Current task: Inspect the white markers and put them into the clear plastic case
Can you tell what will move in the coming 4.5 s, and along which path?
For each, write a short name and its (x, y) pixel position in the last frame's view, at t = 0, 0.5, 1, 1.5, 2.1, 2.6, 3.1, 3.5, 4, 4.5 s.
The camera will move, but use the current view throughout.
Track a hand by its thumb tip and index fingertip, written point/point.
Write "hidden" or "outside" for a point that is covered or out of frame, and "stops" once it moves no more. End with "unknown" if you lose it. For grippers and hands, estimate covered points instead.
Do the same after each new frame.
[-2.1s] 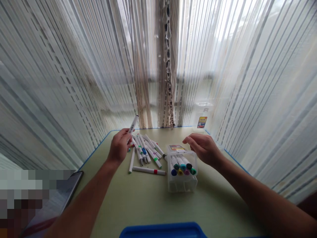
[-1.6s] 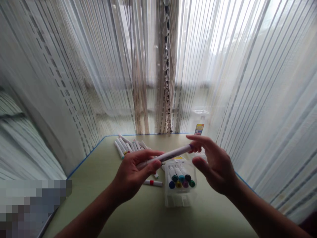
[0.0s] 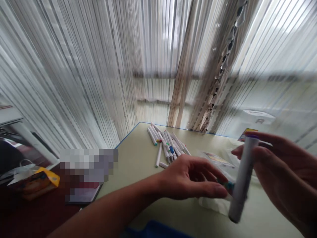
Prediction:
white marker with purple ends: (243, 177) (209, 155) (218, 154) (210, 152) (229, 165) (232, 181) (218, 153) stops
left hand: (229, 199)/(230, 186) (218, 172)/(220, 174) (208, 156)/(204, 171) (199, 146)/(202, 151) (224, 187)/(215, 170) (220, 177)/(217, 147) (199, 148)/(200, 149) (200, 149)/(201, 150) (188, 147)/(199, 148) (203, 153)/(200, 151)
right hand: (253, 149)/(249, 136) (212, 127)/(212, 114) (240, 148)/(237, 133) (243, 156)/(239, 147) (236, 164)/(226, 157) (230, 191)/(220, 175) (248, 159)/(240, 154) (246, 159)/(233, 150) (239, 160)/(231, 151) (234, 159)/(229, 152)

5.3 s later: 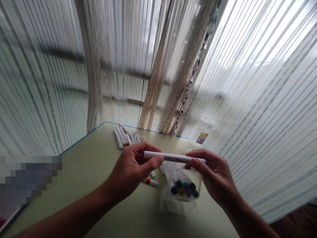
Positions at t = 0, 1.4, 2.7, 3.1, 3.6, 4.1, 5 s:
left hand: (166, 158)/(161, 157) (168, 164)/(165, 155) (166, 158)/(164, 154) (163, 154)/(164, 152) (164, 158)/(164, 154) (163, 157)/(165, 152) (163, 157)/(164, 150)

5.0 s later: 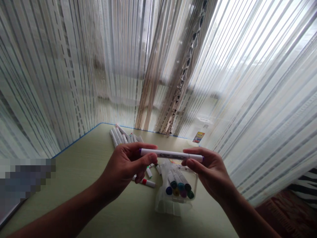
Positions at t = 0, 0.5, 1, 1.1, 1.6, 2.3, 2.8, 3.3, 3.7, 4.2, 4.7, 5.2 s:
left hand: (157, 157)/(159, 150) (152, 146)/(157, 144) (145, 143)/(155, 145) (146, 144)/(155, 145) (155, 151)/(157, 150) (159, 156)/(158, 152) (154, 151)/(158, 150) (161, 159)/(160, 154) (150, 145)/(157, 145) (161, 158)/(159, 152) (155, 152)/(158, 150) (160, 157)/(157, 157)
right hand: (185, 163)/(185, 152) (192, 151)/(183, 150) (195, 154)/(184, 148) (196, 153)/(184, 148) (188, 156)/(183, 150) (185, 158)/(182, 152) (193, 150)/(184, 149) (185, 157)/(183, 152) (196, 146)/(183, 145) (184, 158)/(185, 151) (189, 151)/(182, 148) (182, 157)/(181, 153)

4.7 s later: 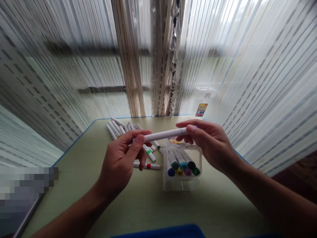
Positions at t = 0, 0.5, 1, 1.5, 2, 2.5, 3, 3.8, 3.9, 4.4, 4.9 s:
left hand: (146, 138)/(152, 135) (153, 142)/(152, 143) (149, 140)/(153, 137) (138, 133)/(149, 132) (153, 143)/(154, 138) (155, 146)/(155, 140) (148, 139)/(149, 135) (153, 145)/(151, 137) (155, 145)/(152, 138) (138, 133)/(148, 131) (157, 150)/(153, 139)
right hand: (187, 128)/(178, 127) (179, 137)/(177, 133) (184, 133)/(182, 129) (193, 121)/(180, 123) (188, 124)/(181, 123) (183, 134)/(183, 129) (186, 129)/(179, 128) (180, 138)/(179, 131) (181, 138)/(180, 130) (195, 121)/(180, 123) (180, 139)/(182, 131)

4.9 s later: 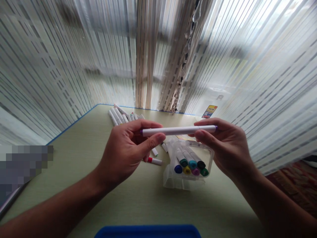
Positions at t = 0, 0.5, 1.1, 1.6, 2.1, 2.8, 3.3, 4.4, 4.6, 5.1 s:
left hand: (167, 142)/(164, 130) (163, 131)/(161, 123) (166, 142)/(162, 134) (162, 133)/(163, 130) (165, 134)/(164, 129) (159, 127)/(163, 122) (166, 135)/(164, 129) (164, 136)/(162, 131) (160, 128)/(161, 126) (146, 120)/(158, 122)
right hand: (194, 135)/(196, 126) (200, 128)/(195, 120) (194, 134)/(197, 127) (200, 129)/(197, 125) (201, 128)/(196, 123) (201, 126)/(195, 122) (195, 136)/(197, 127) (194, 136)/(194, 127) (197, 131)/(195, 125) (210, 122)/(196, 118)

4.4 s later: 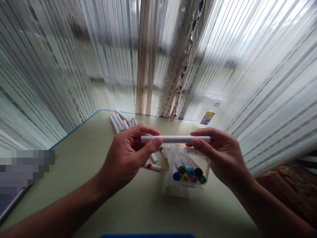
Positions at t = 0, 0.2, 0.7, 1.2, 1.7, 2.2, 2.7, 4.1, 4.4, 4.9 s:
left hand: (163, 143)/(161, 138) (160, 135)/(160, 133) (146, 128)/(157, 129) (161, 135)/(160, 134) (165, 150)/(163, 140) (154, 129)/(160, 131) (165, 148)/(162, 142) (164, 143)/(161, 139) (155, 130)/(158, 130) (146, 127)/(155, 128)
right hand: (191, 143)/(192, 135) (195, 138)/(192, 133) (206, 129)/(193, 126) (200, 134)/(193, 131) (195, 140)/(194, 136) (208, 128)/(195, 128) (194, 141)/(195, 136) (196, 139)/(195, 135) (202, 132)/(193, 130) (206, 132)/(194, 129)

